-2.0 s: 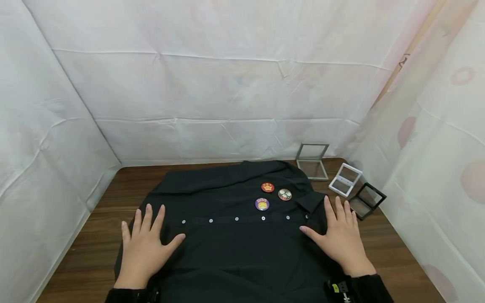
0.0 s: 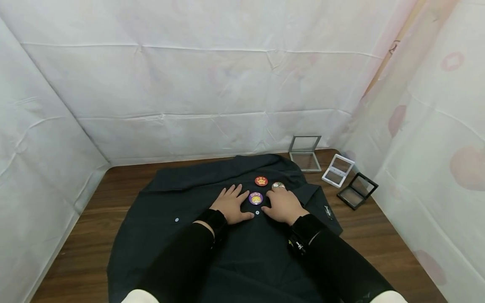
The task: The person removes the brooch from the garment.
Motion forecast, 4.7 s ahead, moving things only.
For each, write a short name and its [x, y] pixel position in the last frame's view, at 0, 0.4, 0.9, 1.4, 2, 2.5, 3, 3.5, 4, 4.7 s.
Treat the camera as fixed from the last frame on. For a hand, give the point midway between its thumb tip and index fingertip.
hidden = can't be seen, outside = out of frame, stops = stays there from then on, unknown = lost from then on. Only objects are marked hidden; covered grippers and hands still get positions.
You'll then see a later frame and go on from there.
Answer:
right hand: [264, 205] [261, 204] [257, 200] [254, 199] [253, 191] [255, 188] [254, 194] [253, 203] stops

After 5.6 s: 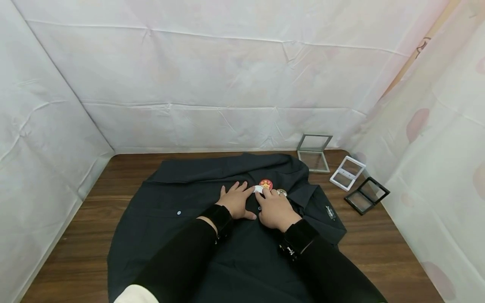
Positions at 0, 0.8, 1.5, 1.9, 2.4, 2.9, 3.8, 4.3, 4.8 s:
right hand: [256, 204] [257, 204] [258, 204] [258, 205] [257, 204] [264, 189] [259, 188] stops

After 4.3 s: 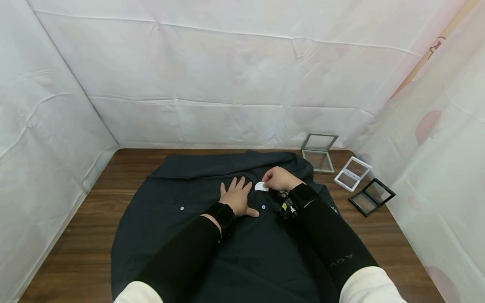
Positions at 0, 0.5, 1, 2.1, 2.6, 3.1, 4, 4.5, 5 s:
purple and yellow round brooch: [261, 187] [261, 186] [257, 185] [259, 188] [260, 199] [255, 213] [247, 190] [250, 192] [253, 194]
right hand: [263, 186] [261, 184] [257, 183] [259, 186] [256, 198] [251, 210] [252, 192] stops

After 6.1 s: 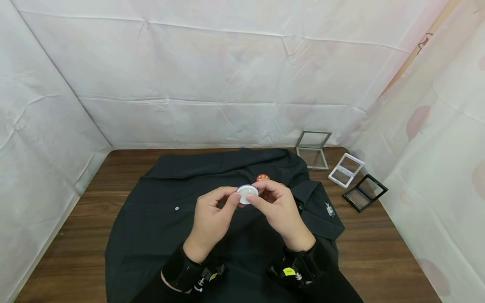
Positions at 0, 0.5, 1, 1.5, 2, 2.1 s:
purple and yellow round brooch: [248, 194] [245, 196] [247, 200] [249, 205] [263, 194] [273, 180]
right hand: [247, 195] [249, 194] [247, 198] [246, 208] [260, 196] [269, 184]

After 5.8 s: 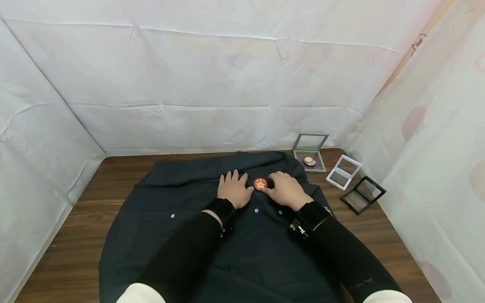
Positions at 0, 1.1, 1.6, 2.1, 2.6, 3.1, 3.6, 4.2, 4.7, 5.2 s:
red round brooch with paw print: [260, 183] [261, 183] [259, 182] [260, 174] stops
right hand: [265, 185] [262, 185] [261, 184] [261, 175] [262, 172] [262, 173] [261, 175] [257, 186] stops

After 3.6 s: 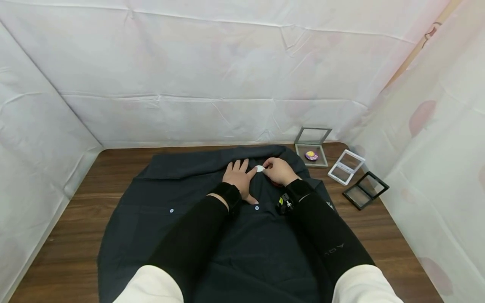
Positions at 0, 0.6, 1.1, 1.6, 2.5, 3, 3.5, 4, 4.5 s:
right hand: [262, 170] [258, 181] stops

